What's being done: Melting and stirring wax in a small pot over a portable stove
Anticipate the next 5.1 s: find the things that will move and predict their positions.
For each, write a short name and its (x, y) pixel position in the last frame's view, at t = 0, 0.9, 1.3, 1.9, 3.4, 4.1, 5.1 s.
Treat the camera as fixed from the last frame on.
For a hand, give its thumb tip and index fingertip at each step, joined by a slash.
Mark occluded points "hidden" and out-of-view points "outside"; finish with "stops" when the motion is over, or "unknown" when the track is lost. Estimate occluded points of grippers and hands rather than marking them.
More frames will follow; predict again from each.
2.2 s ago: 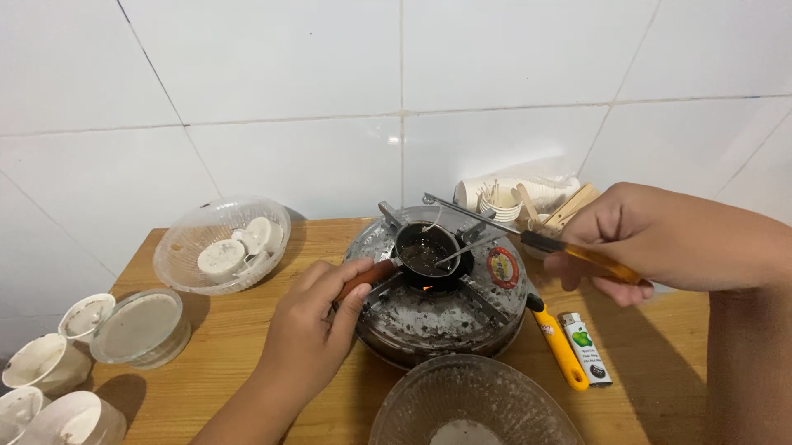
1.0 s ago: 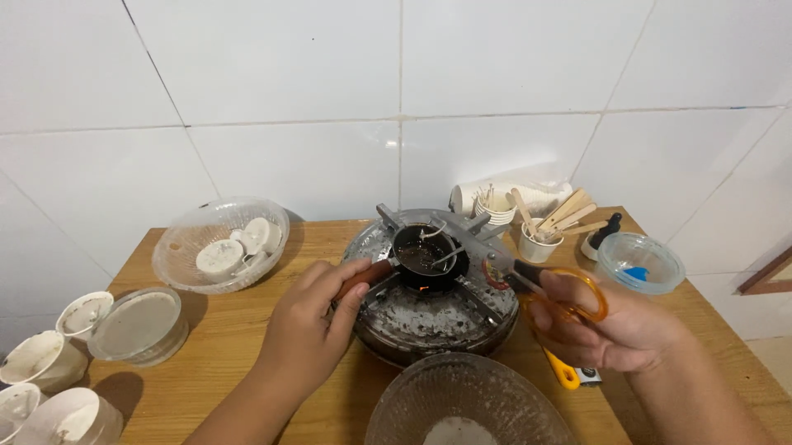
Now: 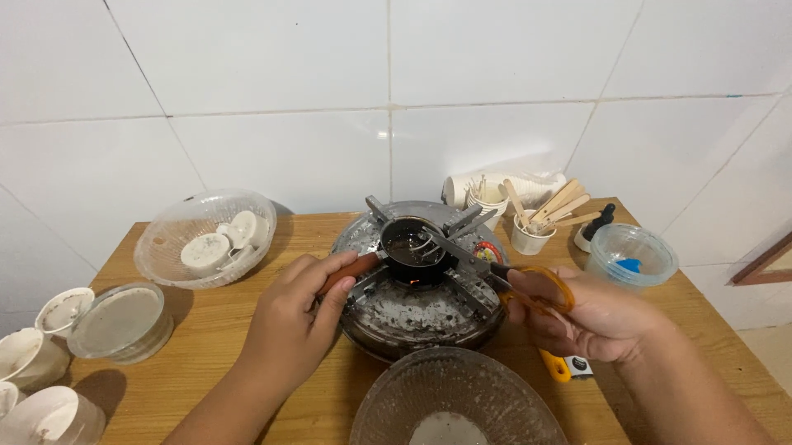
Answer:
orange-handled scissors: (495, 271) (497, 271) (597, 221) (598, 248) (605, 259) (627, 296) (564, 294)
white candle wick: (422, 241) (425, 240) (519, 158) hidden hidden hidden hidden
right hand: (510, 273)/(515, 319) (513, 274)/(520, 320) (623, 228)/(606, 274) (605, 249)/(610, 290) (612, 261)/(626, 304) (644, 313)/(655, 350) (590, 310)/(591, 295)

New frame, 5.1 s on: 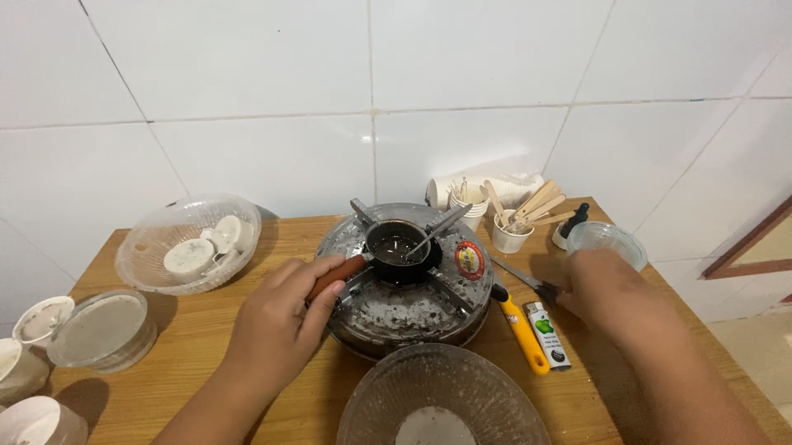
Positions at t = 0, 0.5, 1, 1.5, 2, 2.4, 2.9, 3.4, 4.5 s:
orange-handled scissors: (543, 289) (525, 293) stops
metal stirring spoon: (436, 234) (436, 234) (424, 221) (421, 223) (417, 224) (414, 225) (420, 229) (426, 232) (418, 217)
left hand: (336, 289)/(340, 257) (339, 295)/(342, 260) (338, 293)/(344, 260) (337, 294)/(341, 262) (336, 292)/(338, 267) stops
right hand: (568, 305)/(570, 290) (451, 185)/(469, 220) (432, 199)/(450, 223) (419, 219)/(406, 221) (417, 238)/(429, 258) (428, 216)/(433, 225) (406, 228)/(411, 240) (435, 216)/(443, 239) (429, 205)/(434, 223)

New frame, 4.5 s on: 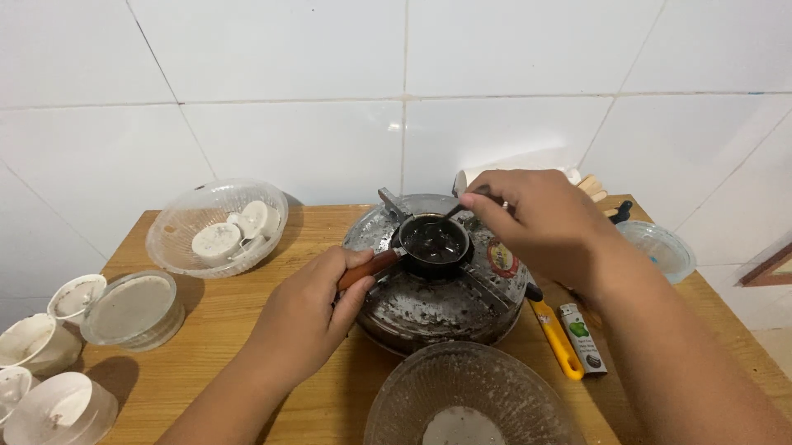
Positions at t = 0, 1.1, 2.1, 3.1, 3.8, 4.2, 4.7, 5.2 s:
small black pot with wooden handle: (433, 242) (434, 244) (432, 241) (427, 233) (425, 223) stops
left hand: (365, 286)/(363, 264) (365, 280)/(376, 246) (367, 279)/(374, 248) (357, 270)/(365, 238) (358, 264)/(366, 235) (361, 267)/(365, 237) stops
right hand: (468, 199)/(470, 218) (443, 223)/(428, 229) (478, 199)/(468, 223) (472, 196)/(450, 208) (455, 195)/(434, 205) (474, 186)/(460, 207) (456, 203)/(433, 208) (455, 201)/(447, 220)

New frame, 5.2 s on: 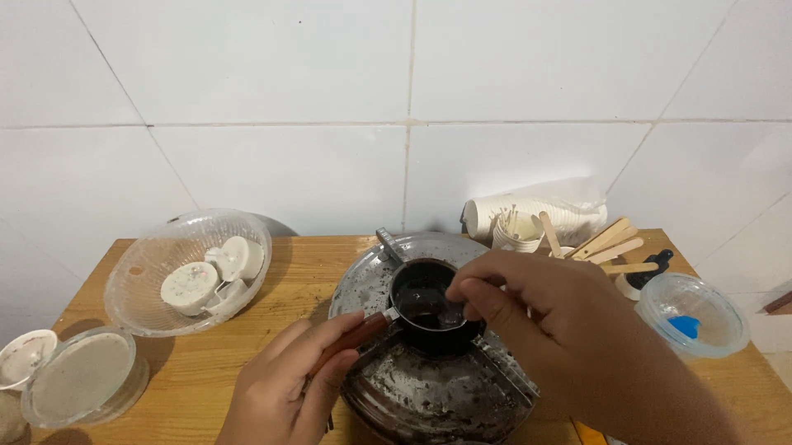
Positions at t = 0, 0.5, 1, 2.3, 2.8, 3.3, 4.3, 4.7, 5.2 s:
metal stirring spoon: (471, 291) (471, 296) (469, 293) (451, 314) (484, 314) (458, 304) (488, 304) (447, 301) (484, 298)
small black pot with wooden handle: (429, 299) (432, 307) (435, 317) (434, 315) (436, 321) (433, 321) stops
left hand: (351, 355)/(358, 312) (350, 363)/(361, 320) (351, 368)/(360, 325) (352, 364)/(365, 326) stops
right hand: (469, 284)/(457, 297) (478, 270)/(471, 300) (484, 278)/(462, 294) (474, 296)/(461, 321) (490, 285)/(482, 313) (469, 275)/(463, 296) (493, 272)/(480, 304) (475, 285)/(456, 307) (495, 262)/(481, 281)

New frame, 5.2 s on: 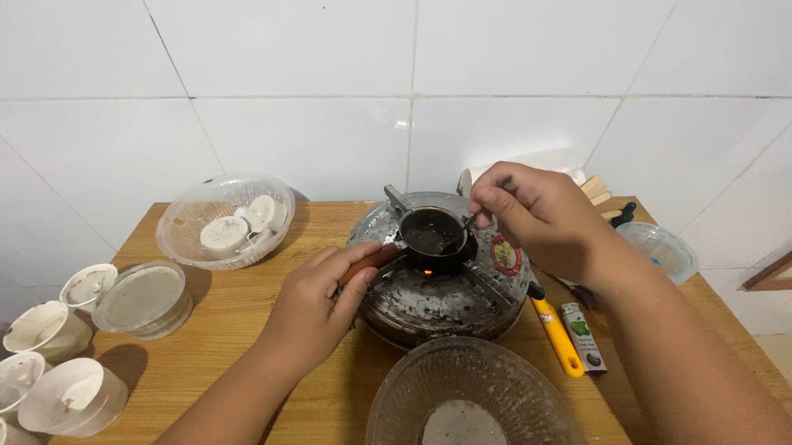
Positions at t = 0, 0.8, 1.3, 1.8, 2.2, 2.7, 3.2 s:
metal stirring spoon: (473, 218) (474, 215) (451, 205) (471, 215) (447, 209) (469, 215) (465, 211)
right hand: (481, 186)/(471, 206) (476, 184)/(471, 211) (477, 190)/(461, 206) (476, 184)/(469, 212) (473, 193)/(456, 210) (476, 183)/(465, 211) (484, 187)/(470, 208)

